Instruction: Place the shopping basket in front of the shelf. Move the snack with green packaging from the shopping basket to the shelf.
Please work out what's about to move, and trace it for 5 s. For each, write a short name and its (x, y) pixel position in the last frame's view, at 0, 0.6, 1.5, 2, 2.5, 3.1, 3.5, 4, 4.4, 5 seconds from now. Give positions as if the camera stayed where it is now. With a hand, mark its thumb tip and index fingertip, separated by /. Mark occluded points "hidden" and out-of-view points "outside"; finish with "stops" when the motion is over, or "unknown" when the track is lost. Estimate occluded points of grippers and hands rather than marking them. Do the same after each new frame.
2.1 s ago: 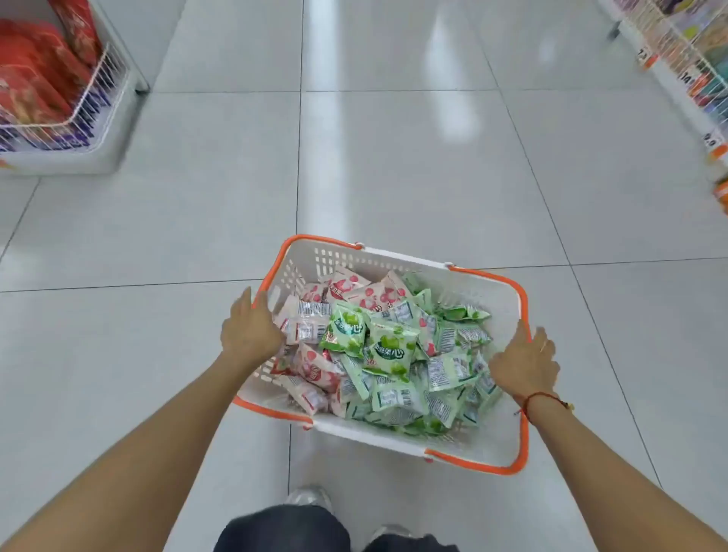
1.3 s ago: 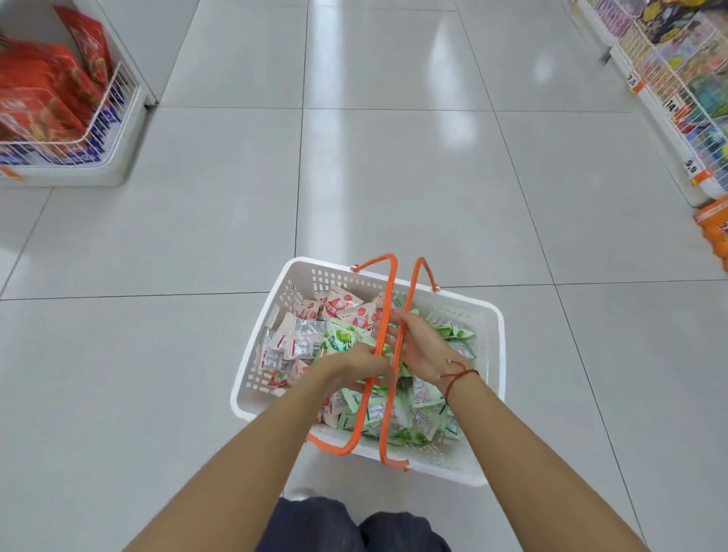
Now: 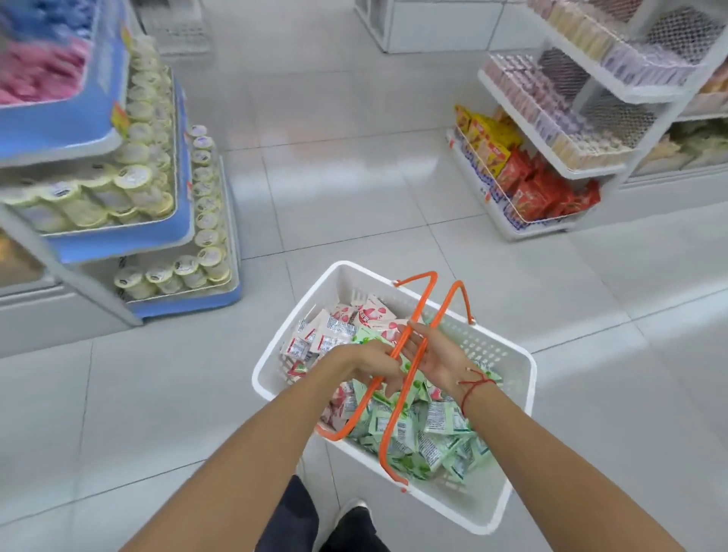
white shopping basket with orange handles: (394, 393) (229, 352) (47, 418) outside outside outside outside outside outside outside
left hand: (387, 391)/(394, 375) (123, 359)/(127, 338) outside outside outside outside outside outside outside outside
right hand: (401, 322)/(399, 324) (110, 293)/(111, 295) outside outside outside outside outside outside outside outside

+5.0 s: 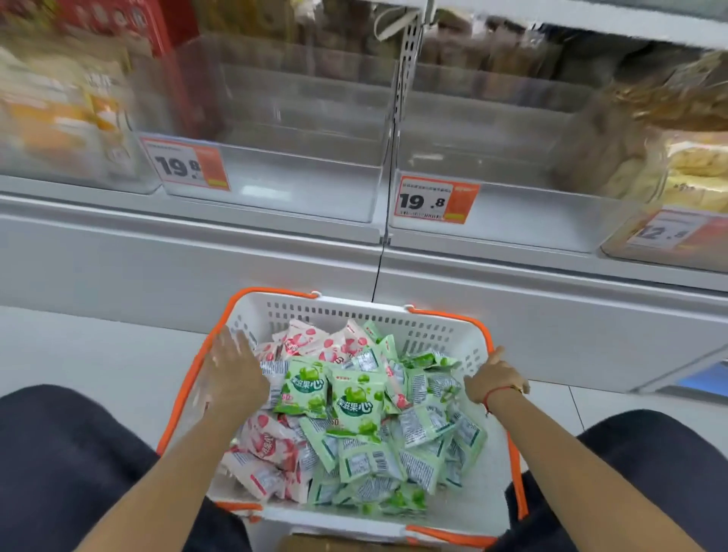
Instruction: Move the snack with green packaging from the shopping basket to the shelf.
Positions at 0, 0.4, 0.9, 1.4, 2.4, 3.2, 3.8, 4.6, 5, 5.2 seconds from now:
white shopping basket with orange handles: (347, 415) (369, 323) stops
green snack packet: (356, 404) (354, 406) (384, 297) (472, 134) (422, 131) (421, 108) stops
green snack packet: hidden hidden hidden hidden hidden hidden (382, 353) (424, 239) (464, 119) (439, 132)
left hand: (256, 370)/(239, 331) (352, 386)/(349, 370) (383, 270)/(380, 275) (415, 88)/(408, 76) (413, 116)/(407, 87) (403, 149)/(398, 120) (358, 347)/(366, 343) (406, 254)/(411, 239) (408, 106)/(394, 97) (406, 105)/(398, 100)
right hand: (470, 375)/(507, 344) (372, 375)/(386, 387) (404, 288)/(409, 288) (488, 126)/(487, 137) (419, 128)/(441, 131) (435, 159)/(442, 153) (382, 354)/(384, 367) (431, 210)/(425, 216) (468, 114)/(466, 123) (437, 126)/(446, 126)

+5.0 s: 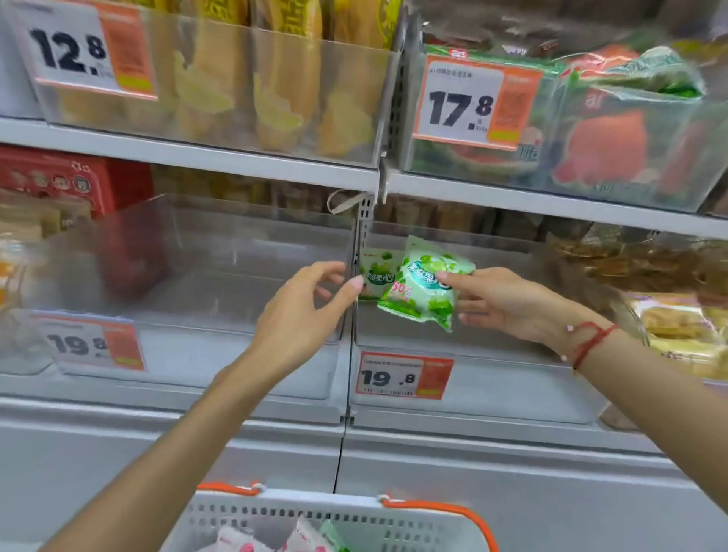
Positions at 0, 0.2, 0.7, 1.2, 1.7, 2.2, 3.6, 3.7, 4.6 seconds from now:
green snack packet: (425, 283) (401, 284) (383, 281) stops
green snack packet: hidden hidden hidden hidden hidden outside (440, 278) (422, 278) (385, 284)
left hand: (365, 278)/(350, 263) (363, 274)/(355, 262) (356, 278)/(358, 261) (358, 275)/(353, 263) (341, 462)/(349, 455) outside (395, 267)/(371, 257) (370, 275)/(352, 255) (368, 278)/(359, 256)
right hand: (429, 278)/(428, 284) (398, 279)/(406, 275) (377, 273)/(404, 271) (400, 277)/(405, 273) (390, 509)/(387, 508) outside (444, 261)/(441, 276) (422, 260)/(428, 268) (377, 281)/(396, 287)

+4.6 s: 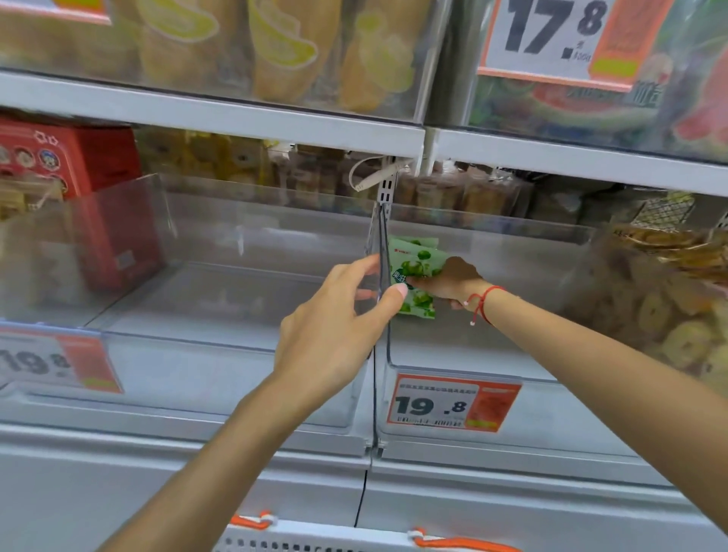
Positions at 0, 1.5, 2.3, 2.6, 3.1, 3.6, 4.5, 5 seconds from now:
green snack packet: hidden outside outside outside (510, 361) (470, 282) (413, 299) (422, 295)
left hand: (407, 277)/(392, 247) (342, 543)/(351, 532) outside/(339, 522) outside/(415, 454) (456, 323)/(478, 344) (414, 285)/(396, 247) (409, 290)/(391, 246) (410, 296)/(381, 251)
right hand: (404, 276)/(426, 283) outside outside (466, 544)/(430, 516) (522, 388)/(469, 360) (466, 281)/(481, 260) (412, 291)/(408, 254) (453, 297)/(455, 280)

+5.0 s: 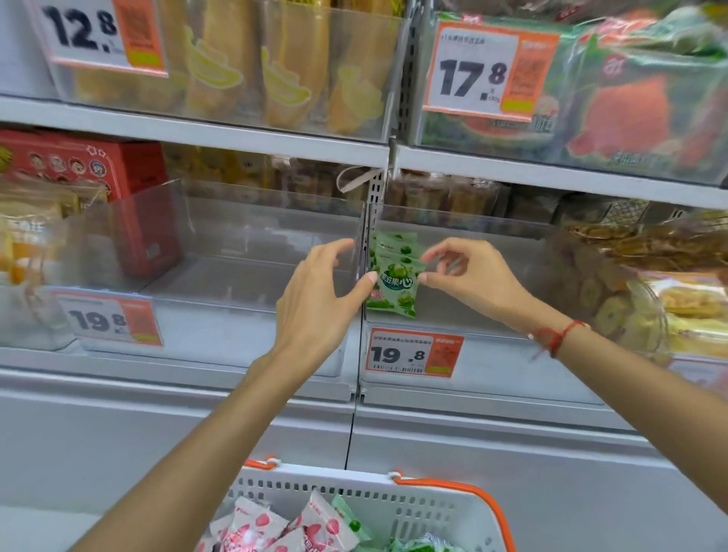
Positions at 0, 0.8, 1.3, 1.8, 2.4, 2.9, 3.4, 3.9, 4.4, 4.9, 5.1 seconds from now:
green snack packet: outside outside outside (381, 452) (404, 293) (392, 292) stops
green snack packet: hidden hidden hidden hidden hidden hidden hidden outside outside (421, 536) (423, 471)
left hand: (378, 270)/(359, 238) outside/(310, 544) outside/(329, 544) (369, 453)/(374, 424) (368, 273)/(365, 253) (366, 274)/(363, 251) (366, 276)/(360, 253) (331, 463)/(341, 451) outside (457, 547)/(412, 499) (415, 467)/(408, 461)
right hand: (417, 275)/(419, 262) outside outside (422, 399)/(389, 390) (404, 287)/(413, 283) (392, 287)/(403, 292) (416, 283)/(427, 281) (388, 477)/(384, 468) outside (415, 495)/(430, 500) (427, 416)/(437, 427)

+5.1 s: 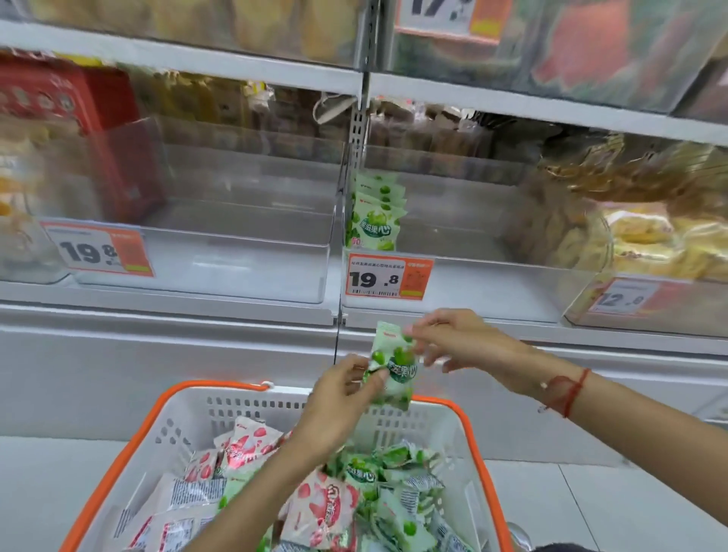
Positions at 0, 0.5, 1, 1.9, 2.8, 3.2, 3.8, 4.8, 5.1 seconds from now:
green snack packet: (392, 365) (389, 251) (374, 229) (373, 222) stops
green snack packet: hidden hidden hidden (389, 425) (397, 456) (414, 342) (382, 233) (371, 236) (371, 236)
left hand: (388, 369)/(382, 366) (375, 261)/(384, 251) (349, 201)/(344, 183) (336, 253)/(333, 244) (361, 476)/(370, 445) (412, 348)/(393, 330) (350, 202)/(339, 189) (328, 271)/(326, 273) (329, 400)/(333, 391)
right hand: (397, 325)/(408, 336) (404, 254)/(398, 251) (380, 228)/(386, 230) (412, 239)/(413, 228) (393, 447)/(406, 454) (418, 328)/(404, 319) (390, 235)/(404, 239) (391, 291)/(386, 281) (382, 435)/(370, 428)

